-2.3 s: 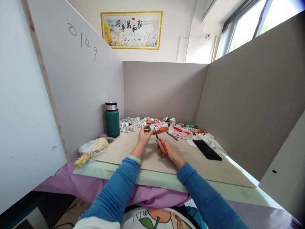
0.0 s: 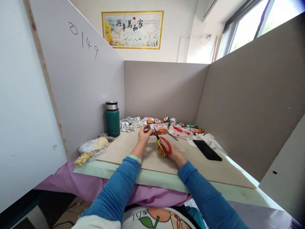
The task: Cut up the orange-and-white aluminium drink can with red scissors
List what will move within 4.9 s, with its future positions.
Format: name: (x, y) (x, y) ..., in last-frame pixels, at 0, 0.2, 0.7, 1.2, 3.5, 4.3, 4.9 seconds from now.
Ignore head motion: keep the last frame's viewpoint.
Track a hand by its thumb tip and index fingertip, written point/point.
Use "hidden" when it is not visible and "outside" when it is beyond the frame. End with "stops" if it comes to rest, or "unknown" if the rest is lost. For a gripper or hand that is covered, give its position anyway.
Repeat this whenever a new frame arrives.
orange-and-white aluminium can: (158, 129) (158, 129) (156, 128) (156, 127) (151, 127) (153, 124) (154, 125)
left hand: (154, 129)/(149, 125) (153, 129)/(149, 125) (151, 128)/(147, 124) (151, 128)/(147, 123) (145, 126)/(141, 125) (149, 126)/(146, 123) (150, 126)/(147, 123)
right hand: (158, 136)/(158, 148) (157, 136)/(158, 148) (158, 135)/(158, 146) (157, 135)/(159, 146) (157, 138)/(157, 150) (155, 138)/(157, 149) (155, 141)/(158, 149)

